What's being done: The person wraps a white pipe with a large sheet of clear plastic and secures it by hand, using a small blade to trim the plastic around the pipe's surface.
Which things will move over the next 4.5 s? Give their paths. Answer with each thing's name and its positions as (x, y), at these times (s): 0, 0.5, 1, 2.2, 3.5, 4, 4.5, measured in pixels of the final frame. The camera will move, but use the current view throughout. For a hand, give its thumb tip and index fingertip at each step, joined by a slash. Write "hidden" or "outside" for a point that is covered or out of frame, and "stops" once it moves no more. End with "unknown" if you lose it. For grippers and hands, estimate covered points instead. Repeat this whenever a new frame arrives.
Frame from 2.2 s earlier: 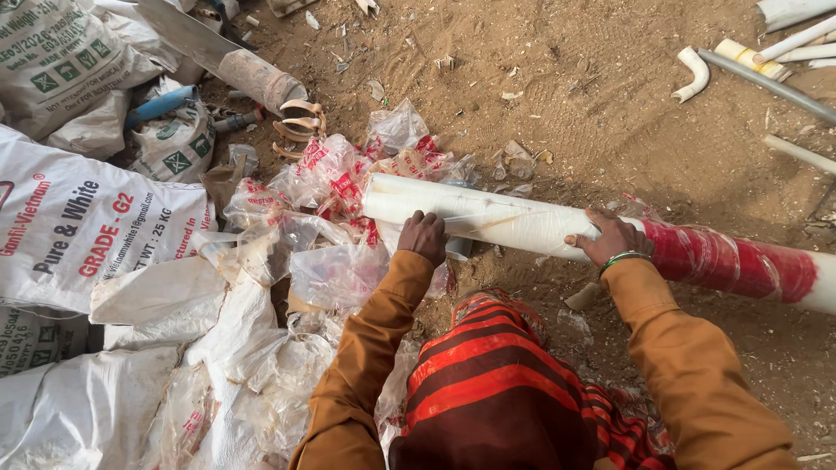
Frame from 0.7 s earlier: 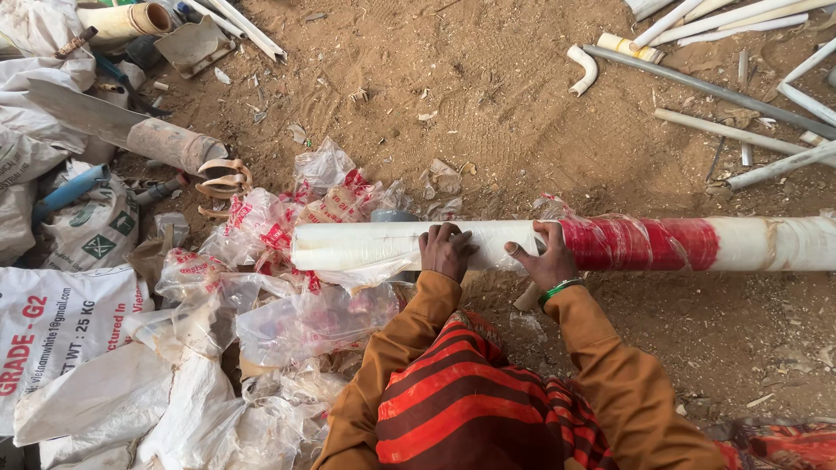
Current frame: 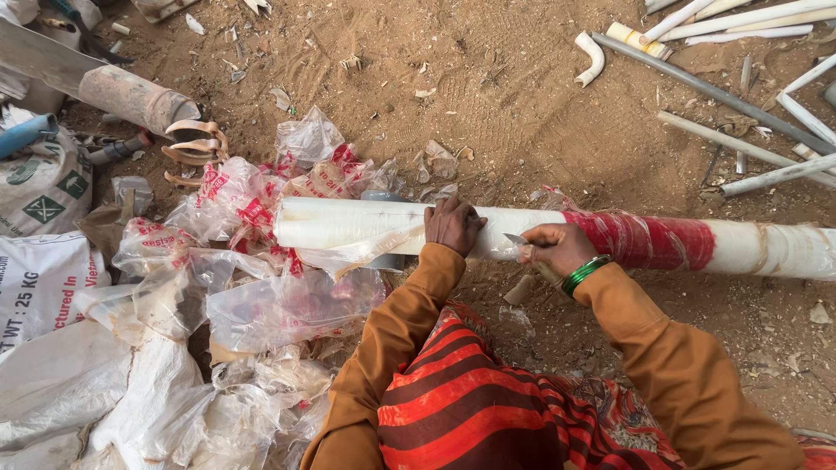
white pipe with red band: (564, 239) (546, 229) (540, 225) (576, 228) (577, 221) (600, 217) (585, 217)
small metal blade: (519, 240) (488, 205) (483, 209) (520, 234) hidden (519, 212) (500, 203)
clear plastic sheet with brown edge: (359, 253) (360, 240) (359, 234) (362, 244) (358, 241) (378, 238) (364, 231)
left hand: (483, 222)/(473, 217) (479, 217)/(472, 216) (477, 224)/(477, 219) (483, 228)/(478, 217) (479, 210)/(475, 204) (487, 220)/(493, 218) (488, 202)/(484, 196)
right hand: (527, 255)/(523, 248) (494, 196)/(488, 200) (492, 192)/(484, 202) (534, 225)/(531, 223) (516, 294)/(517, 269) (525, 210)/(525, 211) (518, 209)/(516, 201)

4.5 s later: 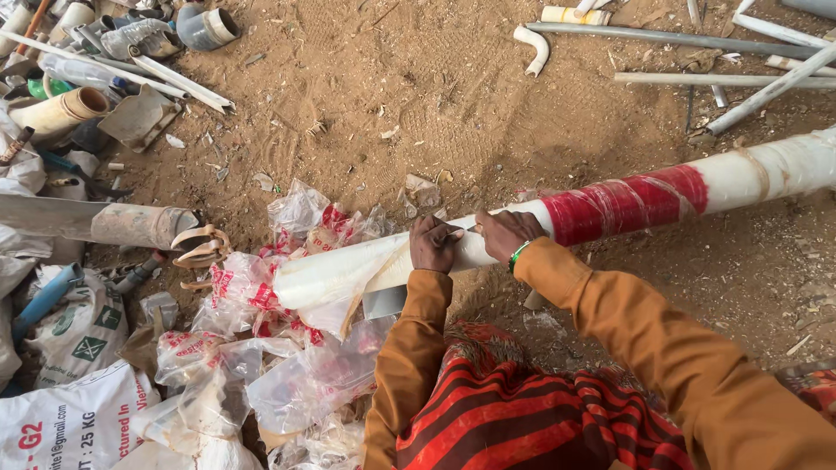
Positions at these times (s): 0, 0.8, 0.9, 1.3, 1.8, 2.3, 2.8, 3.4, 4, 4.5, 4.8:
white pipe with red band: (559, 218) (547, 214) (546, 221) (535, 211) (528, 219) (536, 221) (541, 210) (523, 224) (519, 220) (536, 225) (544, 215)
small metal blade: (473, 228) (459, 218) (468, 228) (470, 222) (465, 225) (490, 224) (466, 228) (478, 271) (472, 237) (489, 242) (482, 232)
clear plastic sheet with brown edge: (350, 294) (343, 288) (345, 294) (341, 285) (336, 287) (337, 285) (337, 277) (336, 270) (334, 267) (335, 278) (338, 277)
left hand: (462, 230)/(456, 226) (452, 230)/(455, 221) (455, 229)/(454, 221) (459, 226)/(453, 220) (456, 221)/(449, 216) (465, 242)/(451, 208) (448, 233)/(453, 226) (453, 221)/(445, 218) (450, 219)/(443, 216) (450, 237)/(453, 225) (444, 245)/(449, 242)
right hand: (491, 229)/(489, 221) (471, 223)/(472, 215) (474, 225)/(475, 219) (476, 224)/(477, 217) (473, 233)/(477, 226) (492, 228)/(498, 220) (476, 231)/(476, 224) (479, 271)/(482, 269) (479, 239)/(481, 235) (475, 251)/(489, 208) (476, 240)/(480, 206)

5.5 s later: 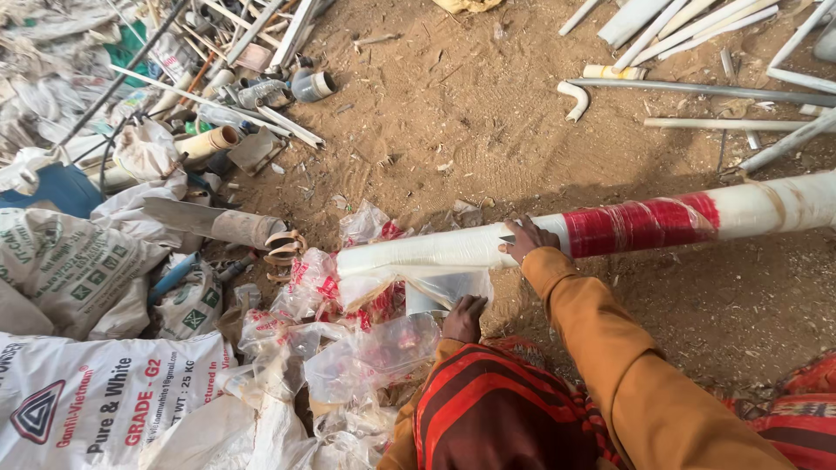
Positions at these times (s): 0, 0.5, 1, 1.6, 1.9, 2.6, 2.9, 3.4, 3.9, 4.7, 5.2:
white pipe with red band: (581, 231) (581, 232) (598, 232) (563, 240) (562, 243) (576, 254) (571, 249) (563, 244) (568, 237) (554, 229) (547, 239)
small metal blade: (507, 239) (507, 243) (513, 253) (502, 262) (507, 261) (520, 248) (522, 253) (514, 238) (494, 233) (503, 241) (497, 240)
clear plastic sheet with brown edge: (418, 283) (398, 277) (397, 277) (396, 276) (404, 287) (384, 277) (389, 273) (396, 253) stops
left hand: (453, 309)/(461, 295) (313, 372)/(315, 353) (446, 260)/(442, 238) (468, 260)/(468, 252) (472, 292)/(469, 289) (466, 244)/(466, 242) (469, 278)/(470, 260) (462, 255)/(467, 246) (467, 248)/(471, 244) (469, 243)/(473, 237) (482, 238)/(477, 236)
right hand: (502, 249)/(509, 222) (516, 248)/(509, 225) (528, 264)/(518, 228) (510, 269)/(511, 229) (524, 263)/(511, 225) (510, 254)/(514, 230) (510, 269)/(521, 238) (497, 251)/(517, 220) (495, 229)/(497, 227) (506, 238)/(507, 236) (501, 241)/(503, 236)

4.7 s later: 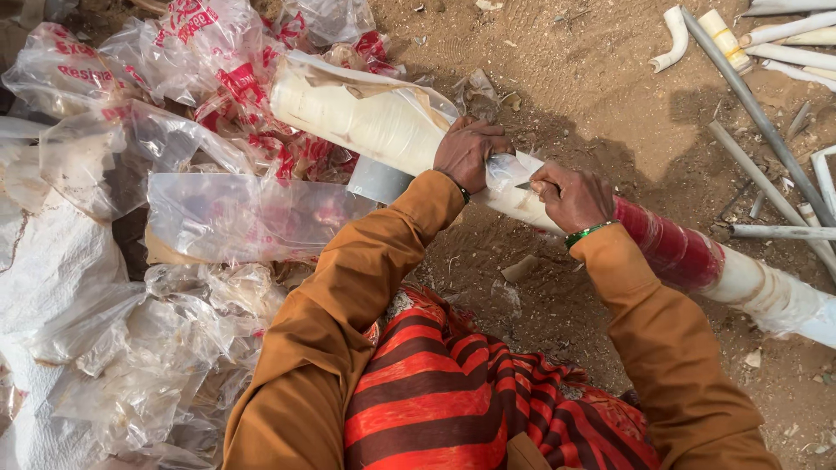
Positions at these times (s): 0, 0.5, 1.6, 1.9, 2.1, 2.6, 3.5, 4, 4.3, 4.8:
white pipe with red band: (607, 219) (591, 225) (587, 230) (599, 207) (599, 207) (582, 215) (587, 232) (583, 229) (573, 224) (583, 210)
small metal blade: (528, 185) (527, 182) (535, 204) (553, 163) (549, 156) (540, 173) (542, 195) (526, 202) (522, 208) (549, 174)
clear plastic sheet with brown edge: (392, 104) (388, 102) (404, 97) (380, 146) (309, 206) (225, 246) (148, 232) (214, 188) stops
left hand: (492, 163)/(504, 160) (512, 168)/(506, 159) (502, 176)/(500, 165) (431, 225)/(434, 222) (346, 311)/(348, 299) (153, 353)/(151, 348) (10, 281)/outside (349, 132)/(346, 88) (376, 143)/(380, 144) (386, 262)/(398, 253)
right hand: (537, 185)/(537, 182) (533, 187)/(538, 182) (511, 201)/(539, 166) (528, 172)/(547, 147) (528, 168)/(543, 147) (517, 184)/(538, 161) (524, 195)/(543, 178) (500, 217)/(537, 173) (501, 226)/(536, 177) (514, 201)/(541, 165)

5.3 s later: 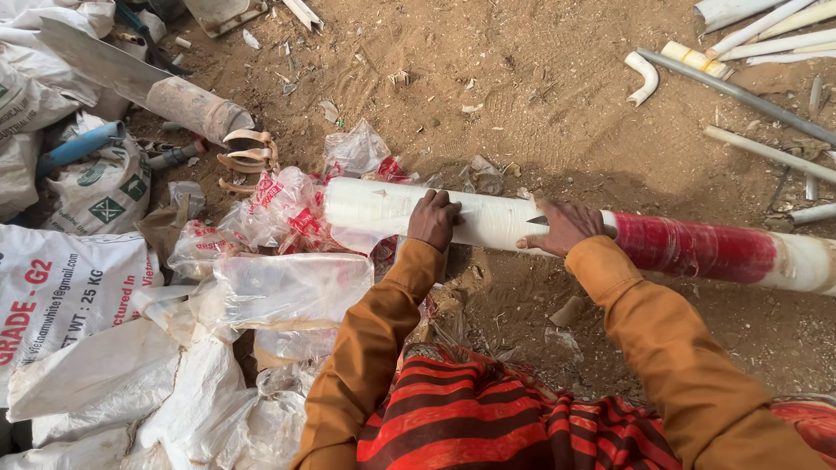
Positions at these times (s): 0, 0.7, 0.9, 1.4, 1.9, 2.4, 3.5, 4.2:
white pipe with red band: (601, 235) (610, 248) (620, 252) (629, 252) (615, 255) (619, 249) (610, 240) (604, 251)
small metal blade: (538, 221) (548, 230) (565, 237) (589, 236) (554, 231) (533, 221) hidden (544, 253)
left hand: (457, 211)/(460, 202) (449, 242)/(454, 192) (513, 245)/(499, 205) (516, 237)/(503, 228) (515, 243)/(508, 236) (519, 239)/(513, 233) (526, 234)/(520, 232) (526, 235)/(518, 234)
right hand: (519, 247)/(542, 208) (529, 250)/(548, 211) (542, 252)/(565, 226) (599, 214)/(588, 234) (548, 242)/(548, 244) (550, 215)/(539, 215) (566, 261)/(557, 261) (541, 269)/(549, 266)

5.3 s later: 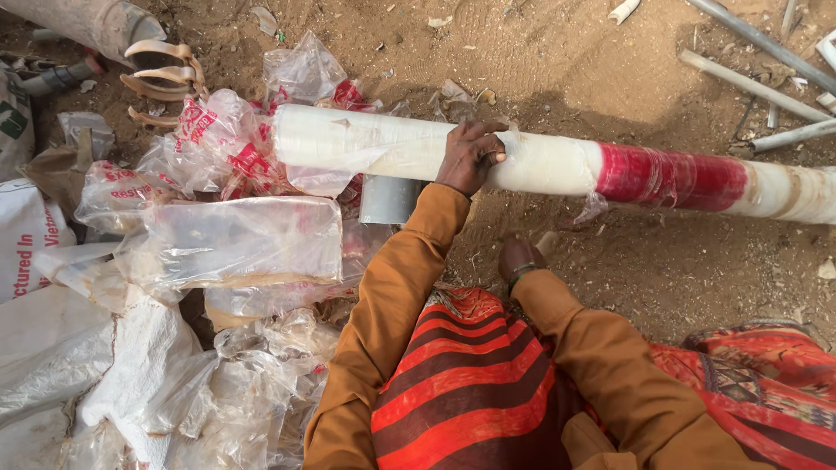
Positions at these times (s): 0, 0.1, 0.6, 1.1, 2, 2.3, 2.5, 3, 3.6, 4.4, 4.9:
white pipe with red band: (575, 167) (572, 175) (578, 177) (578, 181) (594, 165) (598, 166) (588, 166) (589, 168) (586, 169) (534, 157) (532, 165)
small metal blade: (513, 262) (513, 269) (525, 168) (514, 184) (522, 179) (525, 178) (510, 172) (523, 153) (497, 165) (518, 148) (509, 156)
clear plastic sheet: hidden hidden (410, 177) (388, 182) (420, 190) (383, 173) (382, 174) (387, 161) (402, 172) hidden hidden
left hand: (507, 157)/(502, 156) (501, 161)/(498, 153) (479, 202)/(482, 199) (473, 189)/(478, 143) (477, 217)/(474, 215) (466, 193)/(485, 144) (464, 179)/(468, 142) (461, 154)/(459, 152) (466, 184)/(451, 179) (107, 360)/(85, 336) (271, 260)/(250, 246)
right hand: (509, 251)/(508, 240) (515, 256)/(514, 236) (524, 199)/(529, 155) (499, 196)/(516, 152) (510, 167)/(524, 134) (510, 192)/(540, 145) (514, 193)/(532, 145) (516, 176)/(529, 154) (502, 188)/(518, 138) (500, 176)/(521, 130) (495, 185)/(518, 140)

